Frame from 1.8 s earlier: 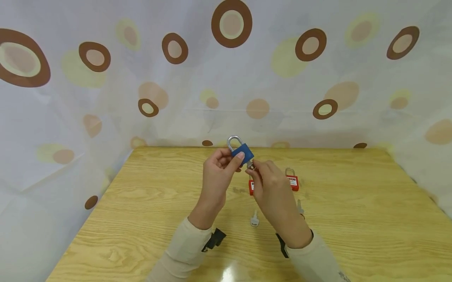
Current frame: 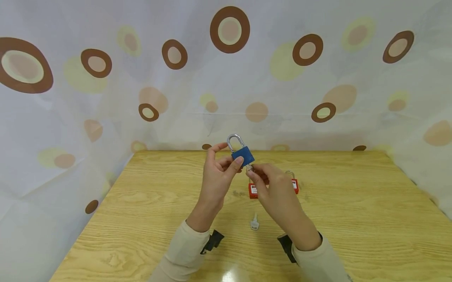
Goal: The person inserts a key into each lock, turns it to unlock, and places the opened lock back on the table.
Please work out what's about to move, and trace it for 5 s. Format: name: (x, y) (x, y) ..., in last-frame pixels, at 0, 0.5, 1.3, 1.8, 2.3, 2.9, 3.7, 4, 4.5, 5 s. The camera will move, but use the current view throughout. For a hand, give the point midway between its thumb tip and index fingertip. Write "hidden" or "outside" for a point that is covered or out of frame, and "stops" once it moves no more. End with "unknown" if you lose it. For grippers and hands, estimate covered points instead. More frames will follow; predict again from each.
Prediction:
blue padlock: (243, 156) (252, 164) (243, 174) (242, 177) (240, 177) (236, 177) (229, 202) stops
small round-headed silver key: (249, 168) (257, 179) hidden hidden hidden (239, 191) (229, 214) (227, 213) stops
left hand: (240, 151) (251, 158) (243, 161) (243, 158) (245, 158) (238, 179) (232, 203) (230, 200) (227, 205) (225, 205)
right hand: (253, 171) (261, 163) (250, 174) (247, 176) (248, 176) (245, 176) (236, 206) stops

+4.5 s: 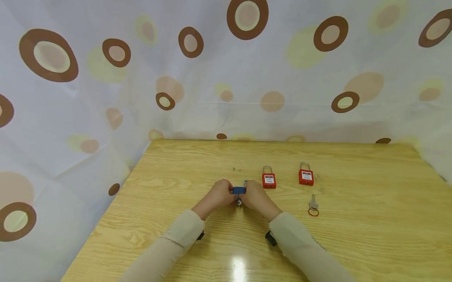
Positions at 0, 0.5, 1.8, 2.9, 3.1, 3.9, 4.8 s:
plain silver key: (267, 212) (267, 212) (267, 212) (267, 212) (267, 212) (269, 210) (284, 183)
left hand: (240, 194) (238, 194) (239, 195) (246, 188) (246, 188) (247, 189) (256, 182)
right hand: (247, 193) (247, 195) (248, 195) (273, 211) (274, 211) (274, 213) (284, 190)

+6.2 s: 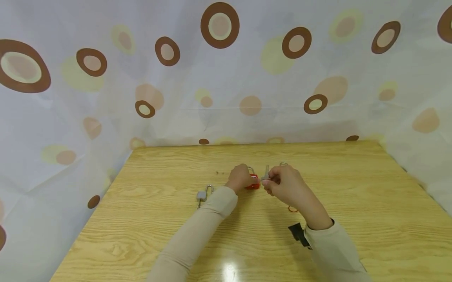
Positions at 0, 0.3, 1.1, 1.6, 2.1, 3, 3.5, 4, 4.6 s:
red padlock with white label: (254, 182) (255, 181) (250, 175) (246, 164) (242, 157) (244, 156) (246, 158) (244, 157) (242, 155)
plain silver key: (266, 175) (264, 175) (262, 171) (260, 167) (257, 165) (247, 177) (248, 179) (246, 176) (247, 173)
left hand: (258, 177) (259, 176) (253, 170) (248, 160) (242, 153) (245, 152) (247, 154) (245, 152) (243, 151)
right hand: (267, 183) (265, 183) (264, 177) (262, 174) (258, 174) (251, 186) (251, 185) (249, 181) (249, 177)

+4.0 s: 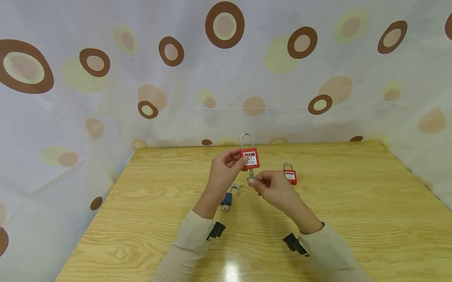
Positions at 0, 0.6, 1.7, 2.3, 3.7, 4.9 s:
red padlock with white label: (249, 158) (248, 156) (248, 155) (249, 156) (249, 174) (246, 177)
plain silver key: (251, 177) (252, 175) (254, 168) (255, 168) (254, 189) (251, 193)
left hand: (251, 154) (249, 153) (247, 153) (248, 153) (245, 152) (240, 152)
right hand: (255, 183) (255, 178) (257, 170) (258, 169) (256, 170) (252, 174)

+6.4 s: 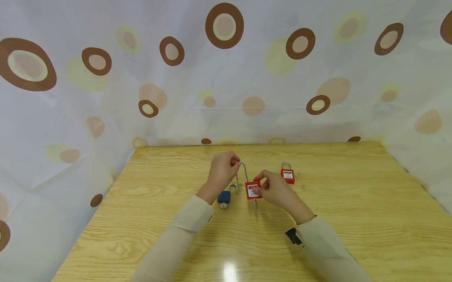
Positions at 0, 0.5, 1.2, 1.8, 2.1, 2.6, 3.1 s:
left hand: (245, 163) (249, 169) (249, 174) (250, 177) (249, 176) (247, 176) (253, 173)
right hand: (258, 183) (261, 189) (262, 191) (262, 192) (261, 191) (262, 190) (272, 188)

